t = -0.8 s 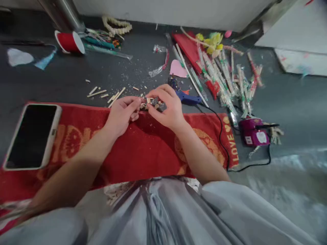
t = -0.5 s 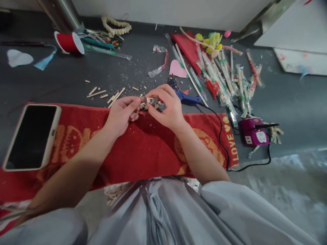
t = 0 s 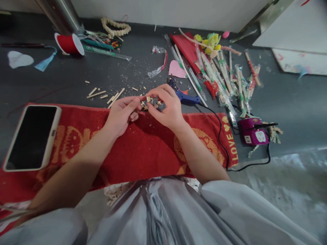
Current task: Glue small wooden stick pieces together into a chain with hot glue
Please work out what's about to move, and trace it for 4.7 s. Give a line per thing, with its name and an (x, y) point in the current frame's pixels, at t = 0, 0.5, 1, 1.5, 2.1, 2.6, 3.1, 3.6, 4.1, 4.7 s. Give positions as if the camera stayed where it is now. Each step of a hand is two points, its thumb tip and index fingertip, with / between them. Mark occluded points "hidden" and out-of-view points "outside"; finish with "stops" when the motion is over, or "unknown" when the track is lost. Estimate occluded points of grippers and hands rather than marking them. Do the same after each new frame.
small chain of glued wooden stick pieces: (144, 100) (144, 100) (144, 100) (145, 100) (145, 103) (144, 102) (145, 102) (145, 102) (146, 103) (135, 99)
left hand: (141, 98)/(144, 100) (140, 99)/(141, 104) (143, 99)/(141, 104) (142, 99)/(142, 102) (142, 98)/(134, 110) (142, 95)/(140, 105) (144, 101)/(140, 105) (145, 102)/(137, 108) (148, 106)/(145, 104) (137, 97)/(133, 97)

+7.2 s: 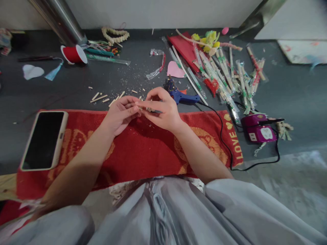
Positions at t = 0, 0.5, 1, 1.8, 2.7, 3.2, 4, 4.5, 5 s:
small chain of glued wooden stick pieces: (138, 104) (125, 93) (120, 92) (120, 92) (139, 104) (138, 103) (139, 104) stops
short wooden stick piece: hidden hidden hidden (135, 102) (141, 103) (140, 103) (141, 104) stops
left hand: (141, 107)/(137, 102) (127, 93)/(120, 89) (122, 90)/(116, 88) (122, 90)/(116, 89) (140, 101)/(135, 101) (140, 102)/(135, 100) (141, 104)/(137, 102) (143, 108)/(139, 104) (142, 105)/(138, 102)
right hand: (143, 108)/(135, 104) (147, 100)/(145, 99) (142, 105)/(141, 105) (137, 102)/(137, 103) (140, 102)/(137, 102) (141, 103)/(139, 104) (140, 104)/(146, 104) (140, 106)/(152, 105) (139, 105)/(149, 102)

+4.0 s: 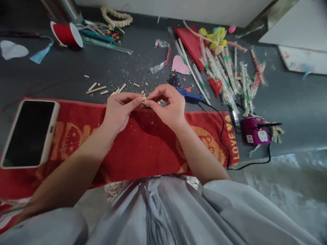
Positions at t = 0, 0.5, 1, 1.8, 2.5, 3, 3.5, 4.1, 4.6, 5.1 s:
left hand: (146, 99)/(141, 97) (148, 104)/(143, 99) (146, 100)/(142, 97) (147, 103)/(147, 99) (145, 101)/(145, 98) (146, 104)/(146, 101) (146, 105)/(149, 102) (145, 105)/(148, 104) (147, 101)/(146, 100) (146, 95)/(145, 101)
right hand: (144, 99)/(150, 99) (144, 101)/(158, 100) (144, 100)/(154, 97) (144, 99)/(156, 97) (145, 100)/(155, 99) (146, 100)/(157, 100) (147, 100)/(162, 102) (148, 101)/(163, 103) (145, 98)/(161, 99) (146, 98)/(146, 100)

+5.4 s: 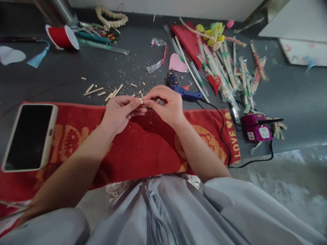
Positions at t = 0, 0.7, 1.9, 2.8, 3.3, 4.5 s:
small chain of glued wooden stick pieces: (142, 101) (141, 97) (138, 94) (142, 100) (143, 100) (140, 98)
left hand: (143, 97)/(141, 103) (142, 96)/(140, 97) (139, 92)/(137, 96) (144, 99)/(143, 101) (146, 99)/(143, 102) (144, 95)/(141, 100)
right hand: (142, 100)/(142, 102) (138, 103)/(144, 103) (184, 77)/(177, 72) (146, 99)/(142, 99) (144, 100)/(142, 97) (149, 102)/(137, 100)

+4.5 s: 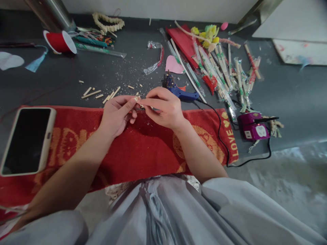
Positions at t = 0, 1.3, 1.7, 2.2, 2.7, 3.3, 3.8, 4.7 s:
small chain of glued wooden stick pieces: (137, 100) (140, 103) (140, 103) (141, 103) (142, 105) (141, 103) (126, 94) (125, 93)
left hand: (141, 97)/(138, 102) (144, 100)/(140, 108) (143, 100)/(139, 107) (145, 104)/(141, 109) (145, 106)/(143, 109) (142, 103)/(142, 106) (129, 91)/(127, 95) (126, 90)/(127, 93)
right hand: (146, 104)/(134, 102) (144, 102)/(143, 107) (145, 104)/(141, 106) (146, 104)/(143, 109) (151, 98)/(148, 104) (158, 93)/(154, 96) (158, 92)/(154, 94) (152, 101)/(145, 98)

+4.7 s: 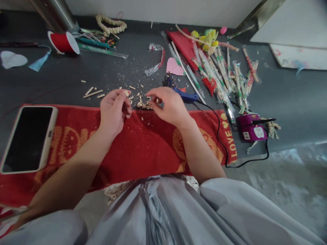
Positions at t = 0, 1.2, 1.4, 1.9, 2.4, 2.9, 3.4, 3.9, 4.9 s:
blue hot glue gun: (178, 94) (174, 70) (164, 77) (156, 87) stops
small chain of glued wooden stick pieces: (127, 93) (123, 90) (119, 87) (121, 88) stops
left hand: (128, 91)/(128, 93) (126, 88)/(125, 91) (120, 85)/(121, 88) (122, 84)/(121, 92) (123, 85)/(120, 94) stops
right hand: (152, 102)/(146, 98) (168, 84)/(161, 83) (162, 87)/(157, 95) (154, 92)/(154, 106) (153, 94)/(156, 109) stops

